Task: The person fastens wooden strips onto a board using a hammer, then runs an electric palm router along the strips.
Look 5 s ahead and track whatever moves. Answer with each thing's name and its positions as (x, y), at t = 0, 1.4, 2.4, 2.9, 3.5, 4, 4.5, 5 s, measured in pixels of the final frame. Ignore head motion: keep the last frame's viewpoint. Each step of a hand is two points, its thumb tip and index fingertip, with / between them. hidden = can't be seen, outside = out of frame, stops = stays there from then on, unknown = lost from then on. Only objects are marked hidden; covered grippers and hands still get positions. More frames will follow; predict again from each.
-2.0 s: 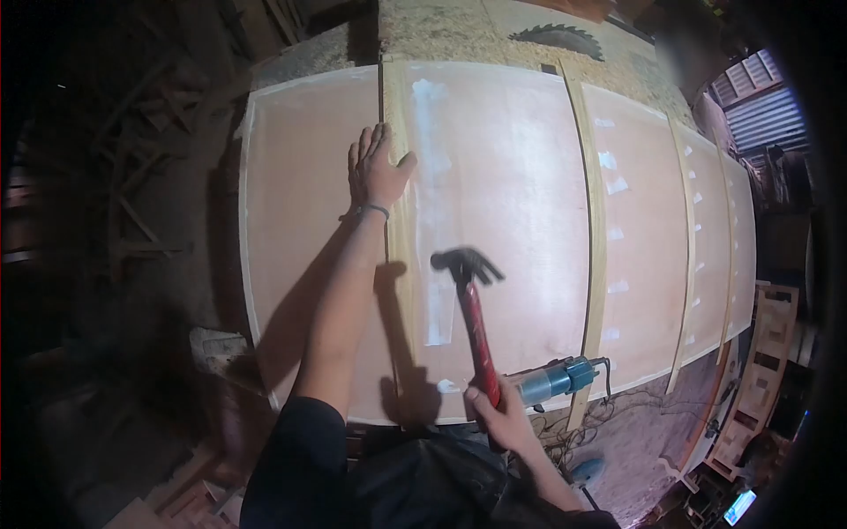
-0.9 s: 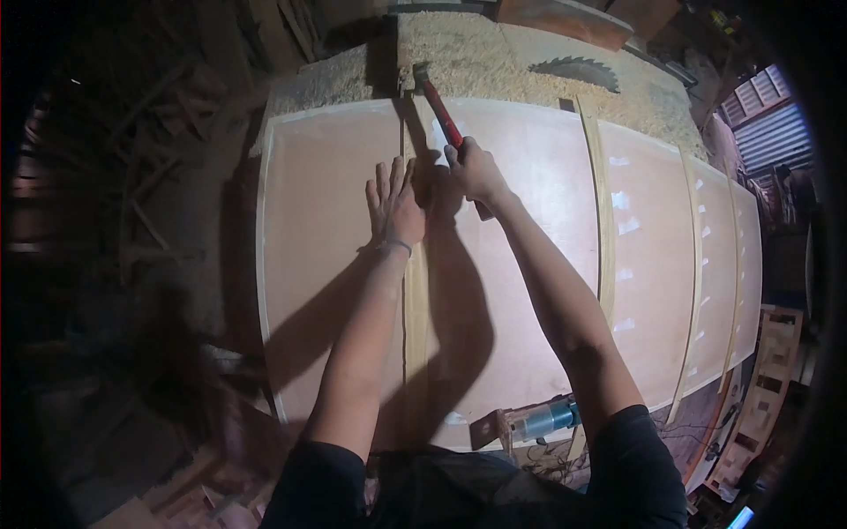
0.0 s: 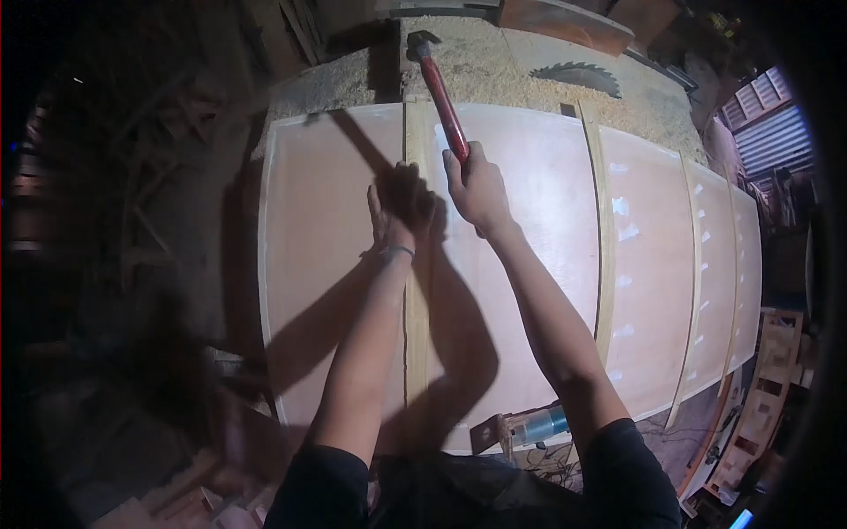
red-handled claw hammer: (446, 116) (623, 302) stops
teal corded palm router: (536, 427) (536, 427) (536, 427) (536, 427) (536, 427) (536, 427) (536, 427) (564, 417)
left hand: (428, 199)/(413, 168) (433, 197)/(416, 166) (467, 513)/(477, 501) outside (576, 509)/(585, 503) (544, 515)/(548, 503) (533, 505)/(553, 484) (550, 454)/(573, 419)
right hand: (447, 155)/(461, 165) (613, 411)/(615, 408) (518, 526)/(518, 523) outside outside (510, 525)/(511, 523) (504, 525)/(505, 518) outside/(505, 525)

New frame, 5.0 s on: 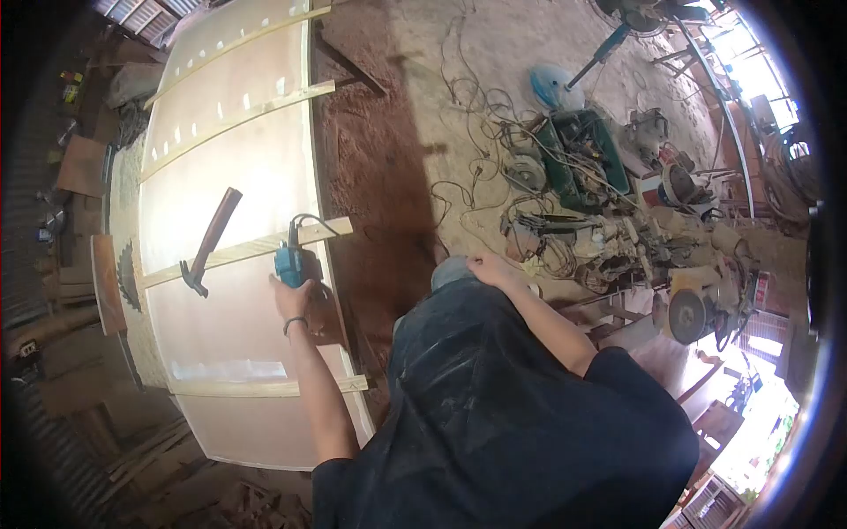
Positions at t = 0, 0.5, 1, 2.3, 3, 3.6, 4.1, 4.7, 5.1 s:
teal corded palm router: (290, 268) (366, 286) (391, 228) (349, 306) (315, 359) (320, 369) (318, 364) (313, 374) (333, 377)
left hand: (311, 282)/(274, 274) (379, 299)/(368, 272) (404, 227)/(381, 188) (332, 365)/(306, 349) (338, 419)/(314, 431) (340, 416)/(314, 431) (341, 416)/(314, 431) (340, 412)/(316, 427) (342, 418)/(321, 436)
right hand: (468, 261)/(469, 263) (456, 234)/(453, 230) (412, 224)/(391, 211) (359, 334)/(339, 319) (331, 390)/(319, 376) (337, 397)/(322, 384) (338, 393)/(324, 384) (331, 397)/(322, 389) (338, 398)/(336, 394)

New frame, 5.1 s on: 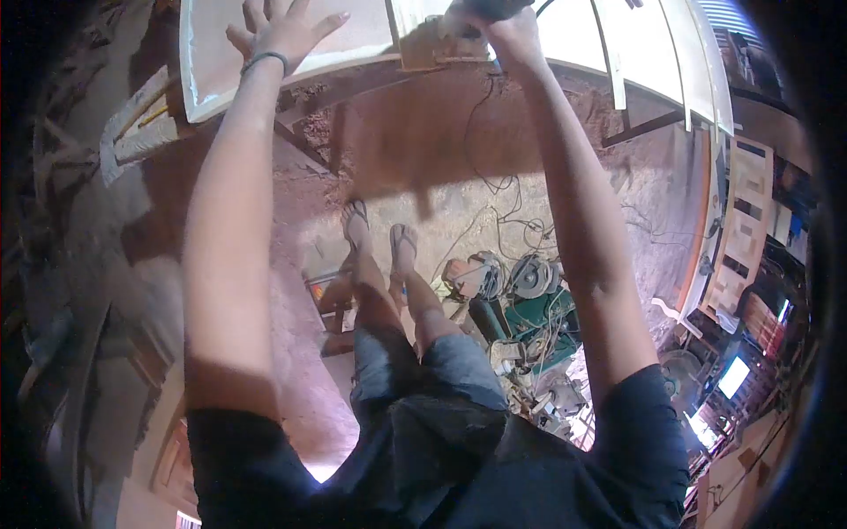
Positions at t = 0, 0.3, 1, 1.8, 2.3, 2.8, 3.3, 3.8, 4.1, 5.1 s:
teal corded palm router: (479, 16) (466, 46) (479, 37) outside outside outside outside outside outside hidden
left hand: (337, 19)/outside (348, 19)/outside (345, 17)/outside (343, 19)/outside (342, 17)/outside (339, 16)/outside (318, 23)/outside (341, 17)/outside (343, 13)/outside (341, 9)/outside
right hand: (454, 9)/(464, 8) (457, 13)/(465, 11) (458, 21)/(467, 18) (454, 0)/outside outside outside outside outside outside unknown

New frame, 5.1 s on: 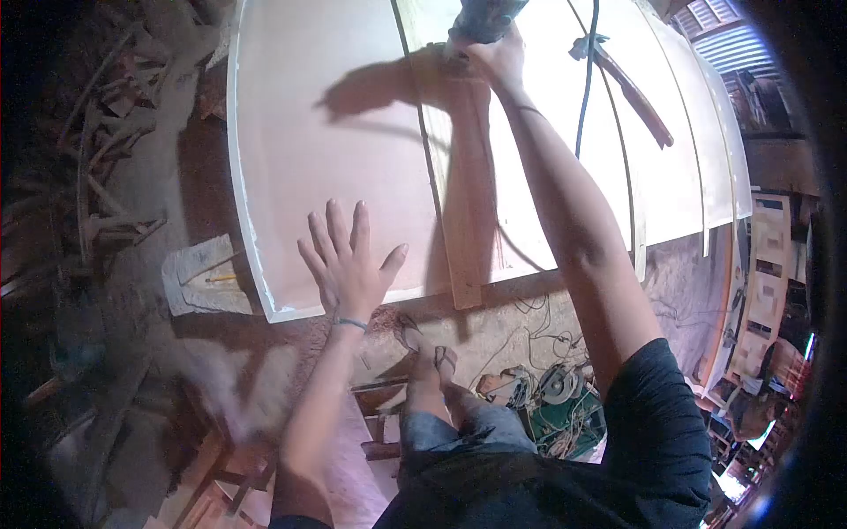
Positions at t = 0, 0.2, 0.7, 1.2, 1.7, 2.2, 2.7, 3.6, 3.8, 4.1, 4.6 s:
teal corded palm router: (482, 22) (476, 13) outside outside outside outside outside outside outside outside outside
left hand: (401, 248)/(358, 205) (401, 247)/(358, 204) (400, 248)/(358, 205) (362, 247)/(357, 206) (396, 252)/(357, 210) (404, 260)/(353, 203) (401, 255)/(358, 200) (403, 256)/(356, 211) (405, 251)/(357, 207) (403, 249)/(358, 205) (397, 267)/(352, 223)
right hand: (456, 31)/(473, 19) (453, 21)/(471, 5) outside outside outside outside outside outside outside outside outside

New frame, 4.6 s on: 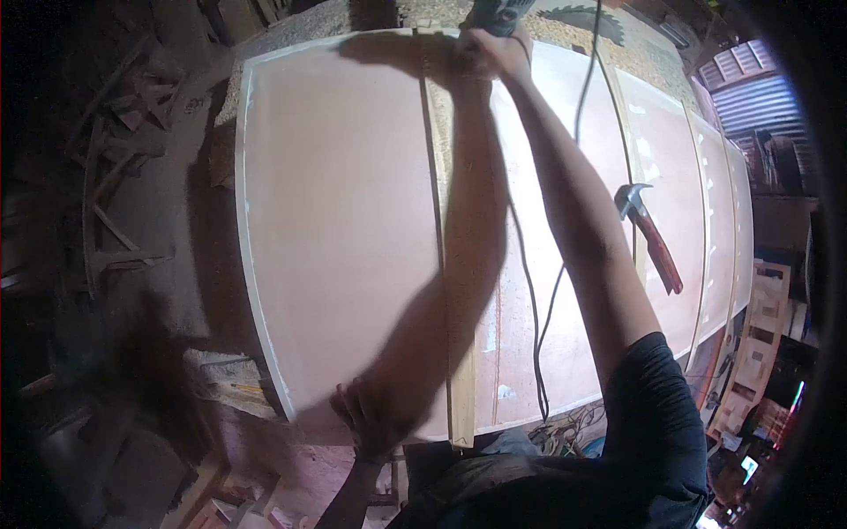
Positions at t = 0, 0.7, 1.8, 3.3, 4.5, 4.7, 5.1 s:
teal corded palm router: (492, 22) (538, 227) (661, 478) (668, 377) (671, 387) (667, 388) (668, 394)
left hand: (409, 417)/(374, 387) (418, 418)/(383, 388) (643, 370)/(644, 335) unknown
right hand: (470, 31)/(477, 26) (493, 258)/(512, 227) (653, 473)/(670, 459) (648, 391)/(659, 375) (648, 391)/(656, 384) stops

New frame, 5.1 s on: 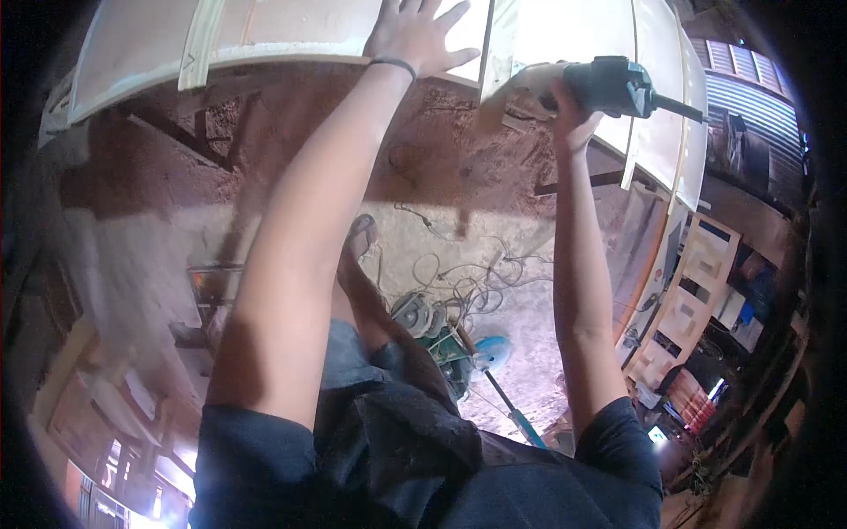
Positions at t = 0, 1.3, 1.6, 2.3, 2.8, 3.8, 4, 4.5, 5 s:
teal corded palm router: (596, 87) (594, 20) (601, 0) outside outside outside outside outside hidden
right hand: (553, 78)/(574, 68) (561, 14)/(582, 11) outside outside outside outside outside outside unknown

